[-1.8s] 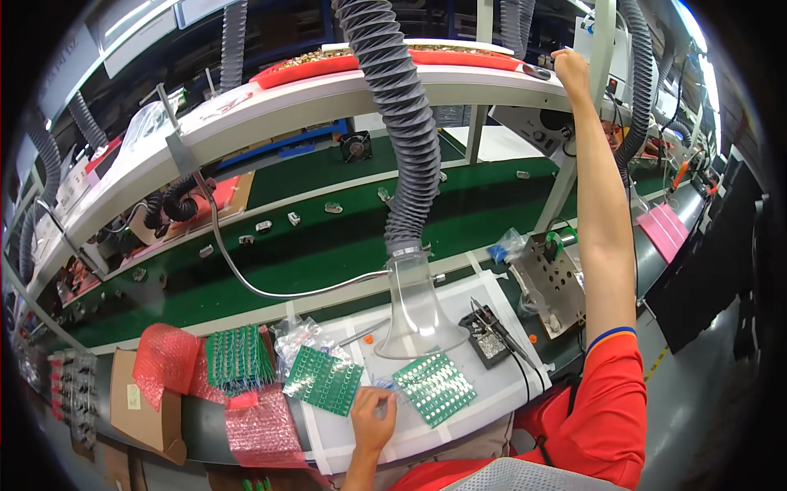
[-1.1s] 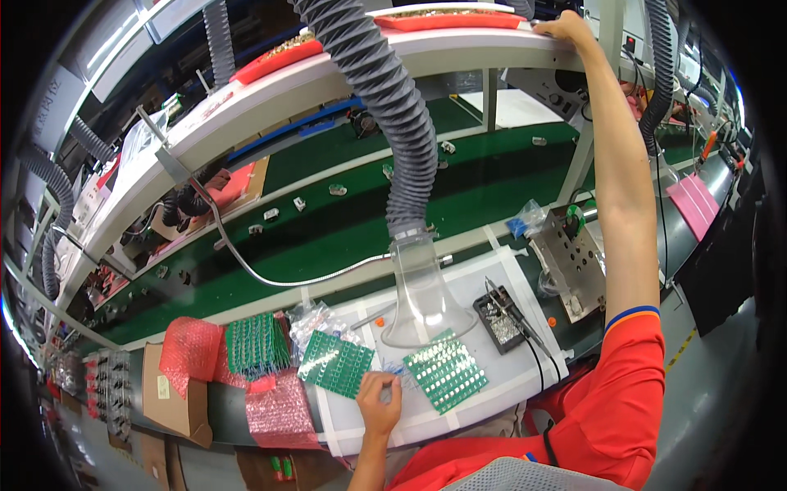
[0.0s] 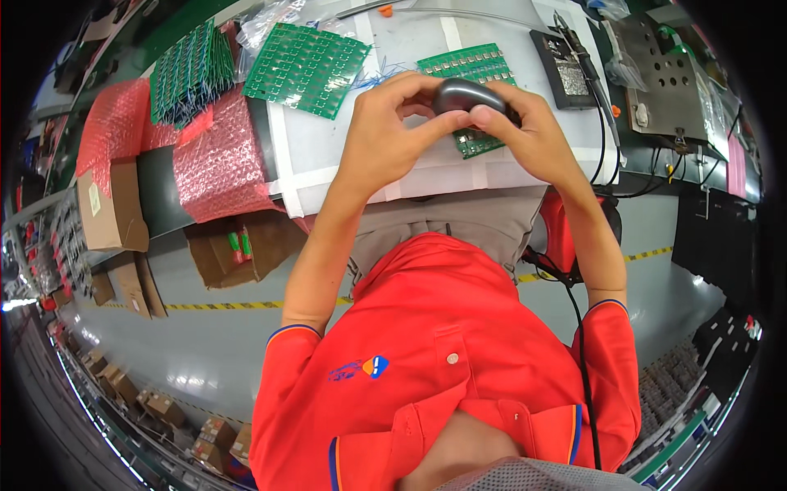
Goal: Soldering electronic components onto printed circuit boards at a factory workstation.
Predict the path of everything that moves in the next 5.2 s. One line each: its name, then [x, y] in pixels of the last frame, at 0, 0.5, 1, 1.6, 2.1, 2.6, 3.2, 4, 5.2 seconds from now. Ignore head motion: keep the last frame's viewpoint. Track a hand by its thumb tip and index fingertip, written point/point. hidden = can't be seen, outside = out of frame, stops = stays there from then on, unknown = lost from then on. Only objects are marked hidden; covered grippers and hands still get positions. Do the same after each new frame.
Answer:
dark gray earbud charging case: [470, 99] [443, 93] [465, 105] [472, 112] [475, 117] [442, 92] [404, 109] [474, 114] [480, 113]
small black earbud: hidden hidden [504, 92] hidden hidden hidden hidden [514, 102] [501, 113]
left hand: [469, 125]/[458, 92] [451, 111]/[426, 62] [473, 127]/[443, 72] [477, 134]/[454, 78] [476, 131]/[467, 89] [437, 96]/[422, 56] [371, 126]/[351, 80] [486, 134]/[469, 85] [480, 143]/[458, 70]
right hand: [477, 100]/[472, 121] [511, 87]/[493, 80] [492, 95]/[487, 65] [494, 112]/[488, 76] [500, 132]/[493, 90] [579, 117]/[553, 93] [388, 239]/[380, 235] [511, 111]/[499, 86] [524, 132]/[509, 110]

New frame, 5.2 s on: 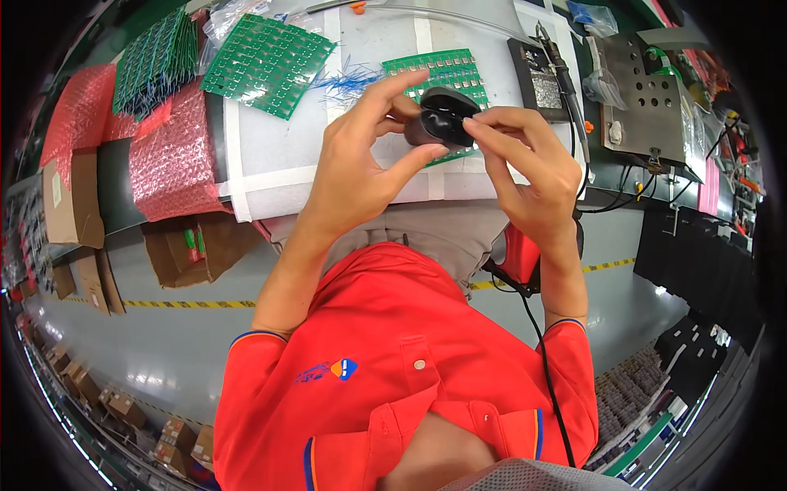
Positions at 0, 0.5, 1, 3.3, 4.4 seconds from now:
left hand: [440, 152]/[423, 74] [444, 136]/[424, 71] [441, 142]/[415, 63] [384, 125]/[381, 121] [372, 119]/[372, 116]
right hand: [488, 143]/[474, 119] [500, 137]/[519, 89] [581, 182]/[540, 164] [714, 268]/[696, 221] [618, 180]/[603, 141]

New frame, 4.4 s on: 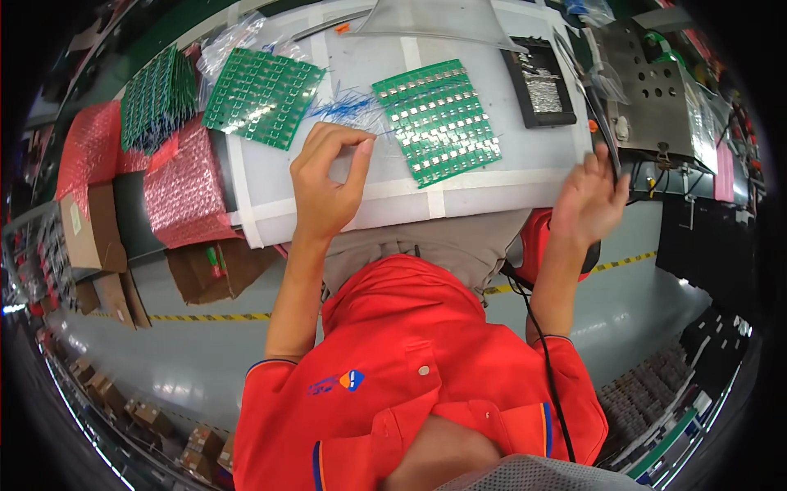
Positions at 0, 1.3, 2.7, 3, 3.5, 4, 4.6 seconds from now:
soldering iron with gray handle: [596, 110] [516, 133] [493, 153] [489, 152] [499, 150] [505, 149] [506, 148]
left hand: [367, 143]/[367, 140] [385, 159]/[383, 155] [381, 142]/[379, 138] [382, 142]/[378, 138] [382, 147]/[377, 137] [382, 162]/[380, 150] [392, 139]/[382, 136]
right hand: [627, 179]/[608, 140] [502, 134]/[515, 117] [474, 148]/[496, 139] [469, 150]/[491, 139] [485, 146]/[508, 138] [490, 144]/[513, 138] [494, 143]/[515, 139]

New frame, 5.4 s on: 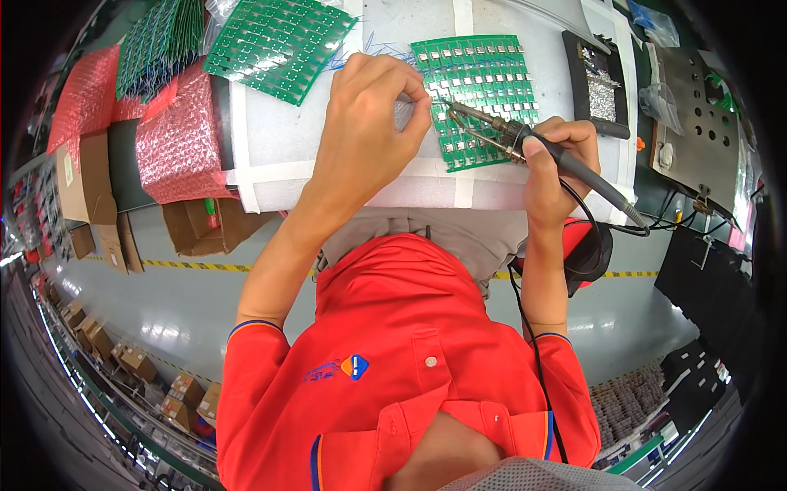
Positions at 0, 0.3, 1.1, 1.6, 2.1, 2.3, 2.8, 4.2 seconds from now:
soldering iron with gray handle: [541, 146] [547, 146] [549, 134] [555, 152] [547, 150] [549, 150] [559, 144] [559, 138]
left hand: [423, 101]/[417, 97] [422, 101]/[416, 97] [429, 103]/[434, 91] [432, 104]/[431, 101] [435, 101]/[432, 97] [435, 101]/[432, 98] [395, 93]/[399, 77] [368, 103]/[366, 98]
right hand: [523, 135]/[550, 135] [537, 137]/[560, 137] [533, 132]/[545, 118] [543, 139]/[559, 138] [532, 137]/[548, 139] [537, 138]/[553, 138] [549, 136]/[565, 132] [551, 135]/[568, 128]

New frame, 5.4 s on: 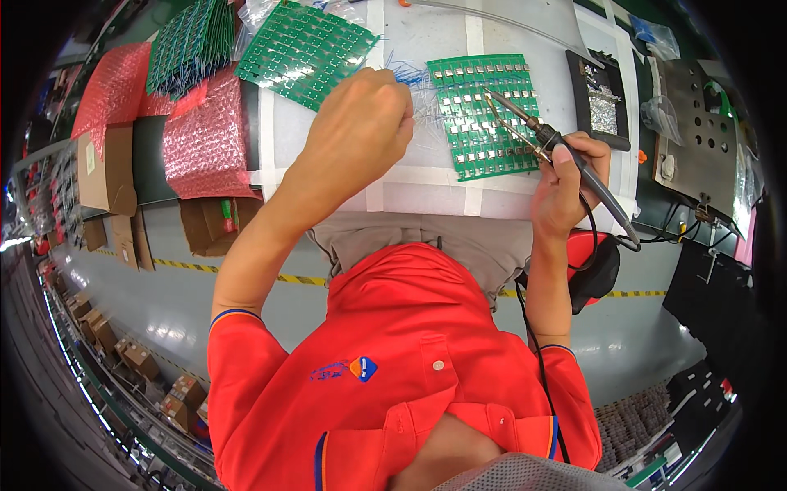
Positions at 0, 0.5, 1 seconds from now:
left hand: [404, 116]/[396, 111] [400, 112]/[395, 103] [390, 105]/[414, 83]

